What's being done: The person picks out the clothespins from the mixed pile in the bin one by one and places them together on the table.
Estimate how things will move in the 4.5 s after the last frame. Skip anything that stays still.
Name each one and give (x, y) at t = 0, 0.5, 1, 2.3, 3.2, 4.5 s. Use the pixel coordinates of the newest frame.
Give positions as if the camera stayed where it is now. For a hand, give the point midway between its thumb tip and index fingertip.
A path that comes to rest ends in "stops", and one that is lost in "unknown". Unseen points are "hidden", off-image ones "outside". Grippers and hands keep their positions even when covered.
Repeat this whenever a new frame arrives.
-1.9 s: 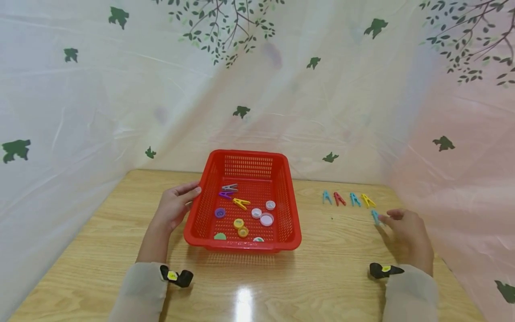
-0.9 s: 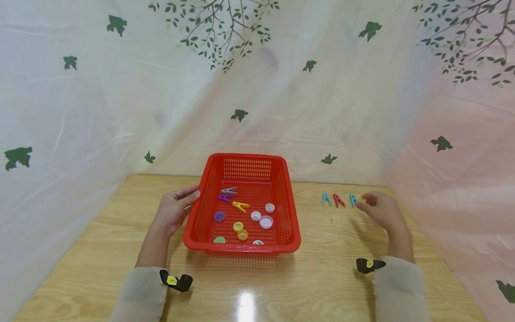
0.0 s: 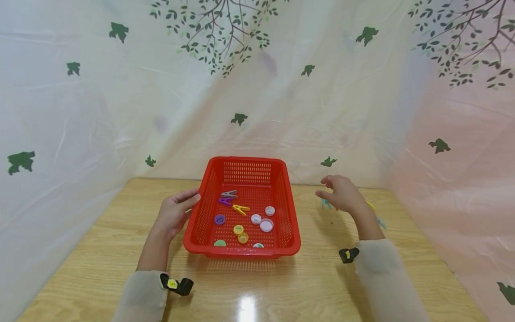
right hand: (319, 188) (298, 186) (279, 186) (251, 198) (244, 206) (246, 213)

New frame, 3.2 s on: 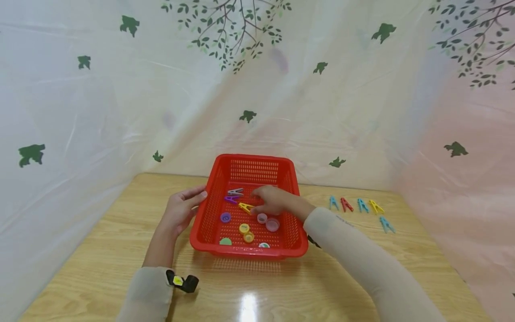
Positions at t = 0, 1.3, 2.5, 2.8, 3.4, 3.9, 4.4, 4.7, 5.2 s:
yellow clothespin: (245, 207) (245, 207) (248, 206) (247, 207) (246, 204) (247, 203) (247, 199) (247, 199) (248, 194)

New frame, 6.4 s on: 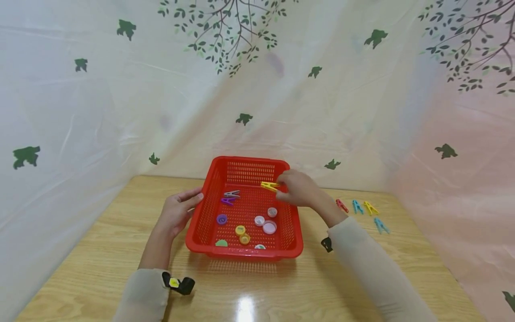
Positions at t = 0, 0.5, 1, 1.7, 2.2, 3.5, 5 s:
yellow clothespin: (270, 186) (286, 184) (307, 186) (331, 192) (344, 199) (362, 220) (363, 220)
right hand: (278, 190) (294, 189) (316, 190) (338, 199) (350, 207) (370, 232) (365, 226)

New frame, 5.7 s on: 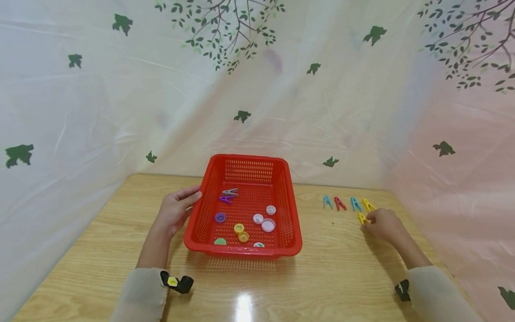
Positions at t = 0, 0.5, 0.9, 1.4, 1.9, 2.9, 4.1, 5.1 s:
right hand: (364, 224) (358, 206) (342, 185) (323, 170) (298, 160) (257, 158) (233, 179) (232, 194)

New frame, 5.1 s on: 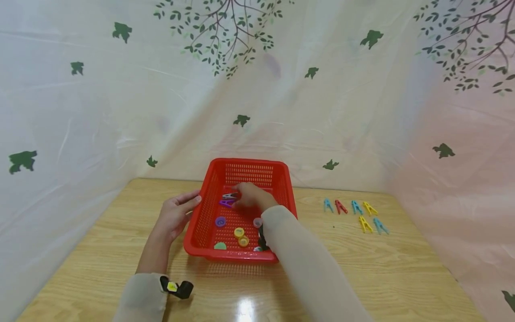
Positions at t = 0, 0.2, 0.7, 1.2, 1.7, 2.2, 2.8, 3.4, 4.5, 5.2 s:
gray clothespin: (229, 196) (229, 196) (229, 196) (229, 201) (229, 206) (227, 206) (229, 203) (233, 200) (235, 180) (247, 168)
right hand: (232, 197) (231, 199) (229, 203) (230, 203) (231, 206) (231, 205) (232, 205) (235, 201) (239, 181) (251, 172)

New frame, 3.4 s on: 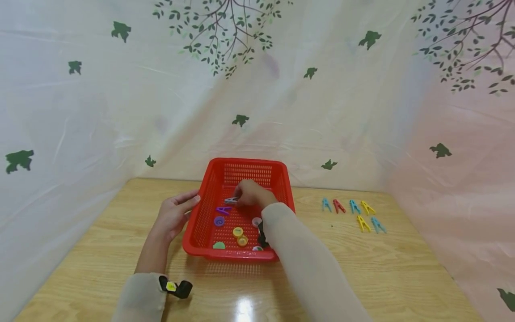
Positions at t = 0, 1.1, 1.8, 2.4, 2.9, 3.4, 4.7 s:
gray clothespin: (232, 200) (234, 180) (246, 168) (262, 164) (283, 164) (305, 168) (342, 196)
right hand: (234, 201) (238, 181) (250, 172) (265, 169) (286, 168) (307, 174) (344, 202)

